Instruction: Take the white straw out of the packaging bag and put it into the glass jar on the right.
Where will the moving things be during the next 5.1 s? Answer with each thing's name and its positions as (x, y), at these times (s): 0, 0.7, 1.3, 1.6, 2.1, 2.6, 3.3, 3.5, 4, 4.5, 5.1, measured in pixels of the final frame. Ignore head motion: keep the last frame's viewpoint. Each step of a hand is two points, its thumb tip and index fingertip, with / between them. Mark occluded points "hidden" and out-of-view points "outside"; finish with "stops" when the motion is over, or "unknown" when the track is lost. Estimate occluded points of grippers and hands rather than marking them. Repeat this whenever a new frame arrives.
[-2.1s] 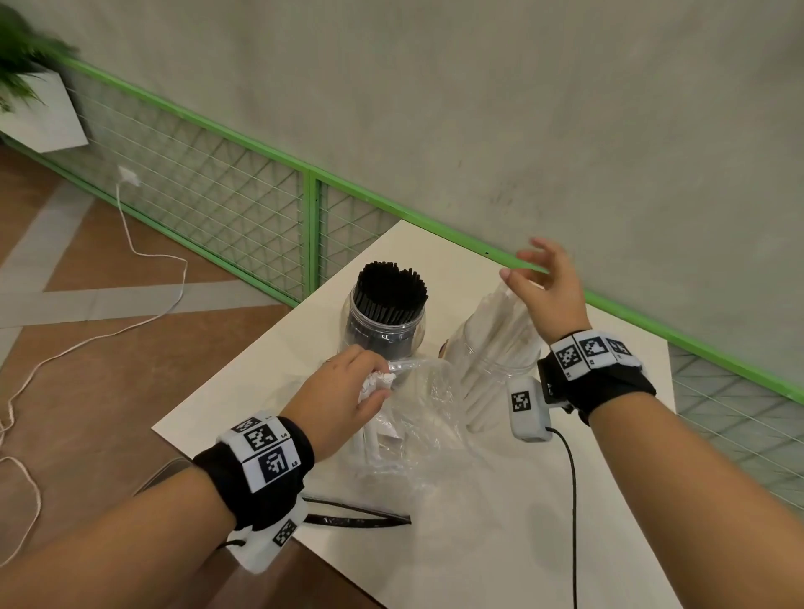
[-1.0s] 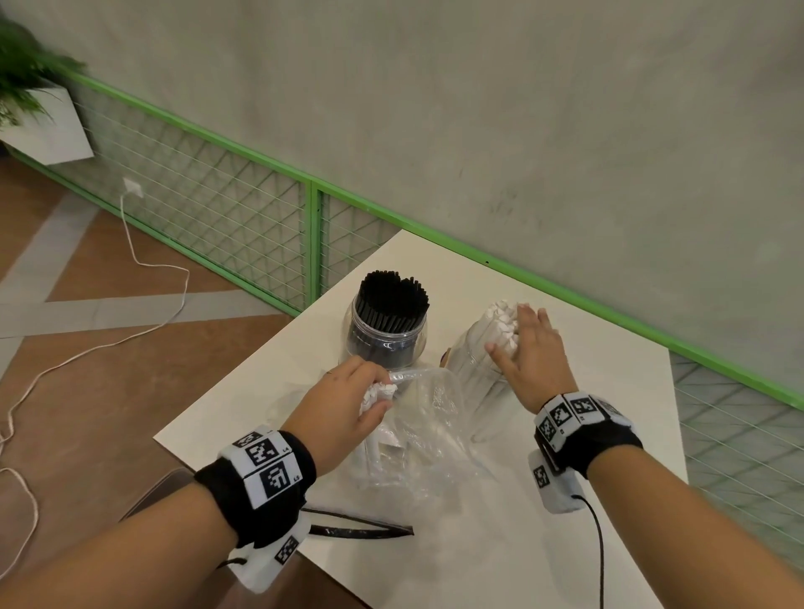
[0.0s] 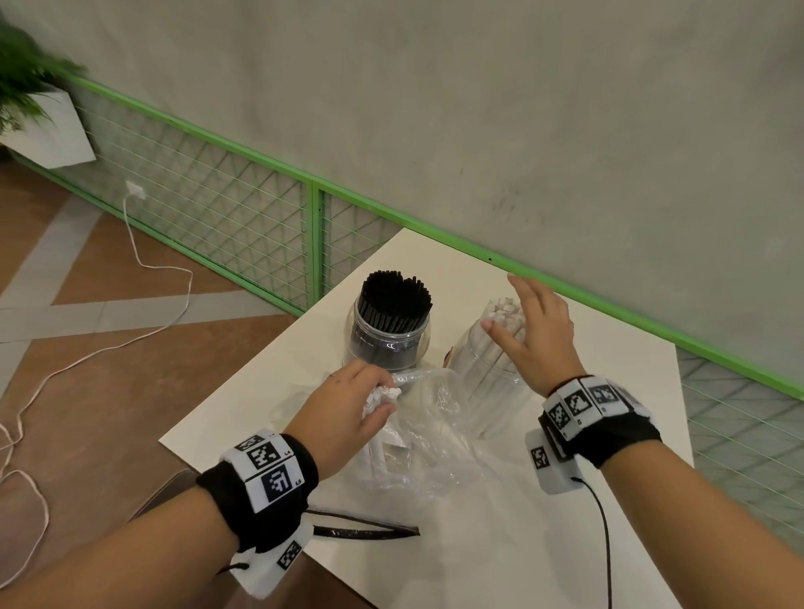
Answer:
clear plastic packaging bag: (423, 429) (396, 448) (401, 441) (400, 435) (411, 433) (419, 425) (420, 428) (418, 427) (417, 429) (381, 420) (368, 411)
bunch of white wrapped straws: (383, 407) (395, 409) (453, 420) (487, 392) (576, 296) (560, 305) (495, 360) (497, 359) hidden hidden hidden
bunch of white wrapped straws: hidden (355, 404) (368, 404) (371, 403) (372, 403) (372, 400) (374, 399) (373, 400) (369, 402) (359, 393) (409, 402)
left hand: (395, 403)/(393, 386) (374, 410)/(382, 386) (376, 398)/(384, 392) (374, 400)/(387, 387) (376, 399)/(390, 387) (376, 397)/(390, 383) (377, 401)/(389, 387) (376, 400)/(390, 387) (375, 405)/(389, 389) (372, 393)/(376, 383) (362, 467)/(363, 388)
right hand: (486, 319)/(509, 280) (371, 425)/(375, 398) (415, 445)/(424, 440) (454, 380)/(460, 375) (553, 277)/(552, 286) (534, 296)/(544, 297) (498, 322)/(490, 319) (511, 307)/(498, 301) (470, 345)/(491, 299) (355, 441)/(371, 377) (378, 402)/(382, 396)

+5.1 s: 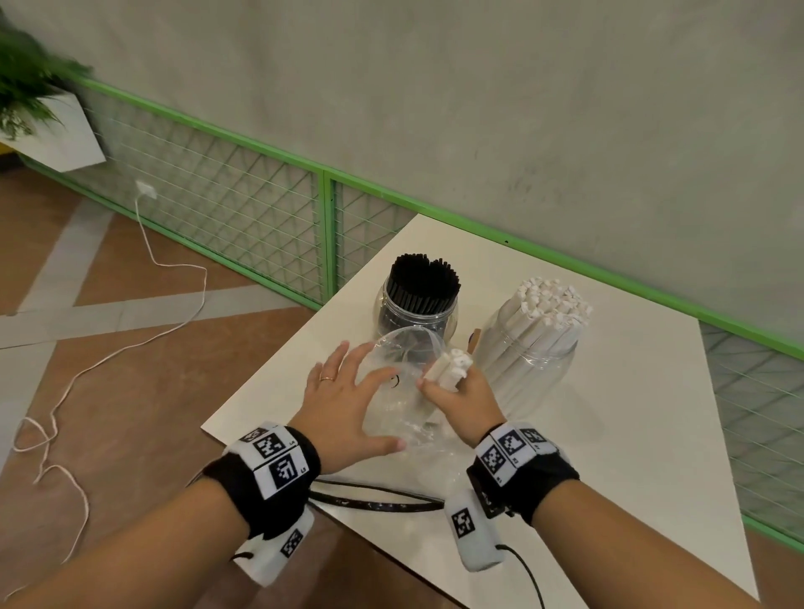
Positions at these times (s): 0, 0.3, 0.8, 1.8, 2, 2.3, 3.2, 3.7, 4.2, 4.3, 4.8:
clear plastic packaging bag: (408, 389) (421, 392) (429, 405) (443, 409) (445, 409) (446, 407) (446, 405) (448, 408) (449, 419) (449, 404) (430, 354)
bunch of white wrapped straws: (447, 379) (494, 375) (546, 377) (590, 292) (578, 291) (594, 283) hidden hidden hidden hidden hidden
left hand: (407, 442)/(401, 367) (406, 440)/(399, 380) (415, 449)/(404, 387) (421, 444)/(402, 387) (422, 441)/(403, 386) (423, 439)/(404, 385) (422, 440)/(406, 384) (421, 442)/(389, 350) (423, 426)/(417, 363) (425, 426)/(419, 347) (396, 346)/(406, 330)
right hand: (416, 381)/(421, 375) (475, 354)/(465, 360) (505, 375)/(498, 379) (549, 298)/(551, 298) (540, 300)/(541, 300) (566, 265)/(596, 245) (523, 328)/(534, 280) (518, 328)/(537, 280) (484, 434)/(479, 397) (488, 415)/(482, 404) (441, 397)/(430, 377)

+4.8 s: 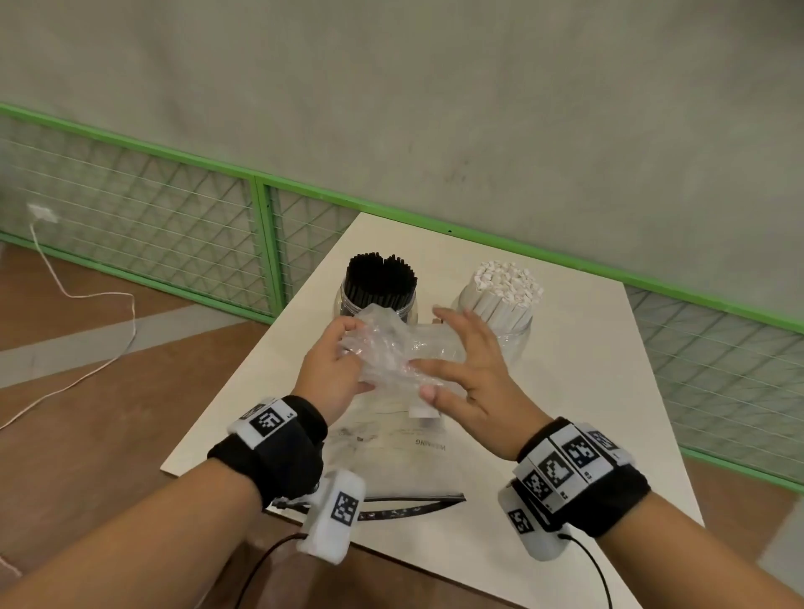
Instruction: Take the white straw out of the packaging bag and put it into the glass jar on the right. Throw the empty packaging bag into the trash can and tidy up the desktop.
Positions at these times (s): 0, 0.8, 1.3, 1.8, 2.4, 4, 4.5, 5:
clear plastic packaging bag: (400, 352) (391, 409) (390, 387) hidden hidden hidden hidden hidden
left hand: (364, 348)/(372, 331) (412, 400)/(381, 331) (411, 376)/(386, 339) unknown
right hand: (419, 391)/(404, 373) (412, 405)/(417, 413) (391, 410)/(412, 326) unknown

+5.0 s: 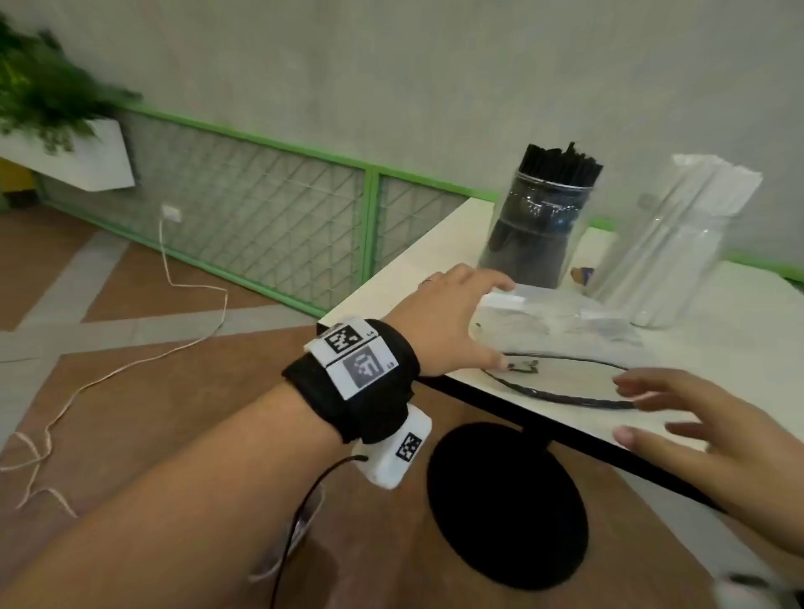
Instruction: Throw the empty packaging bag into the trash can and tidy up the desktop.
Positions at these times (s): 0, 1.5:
clear zip bag with black edge: (559, 352) (591, 366)

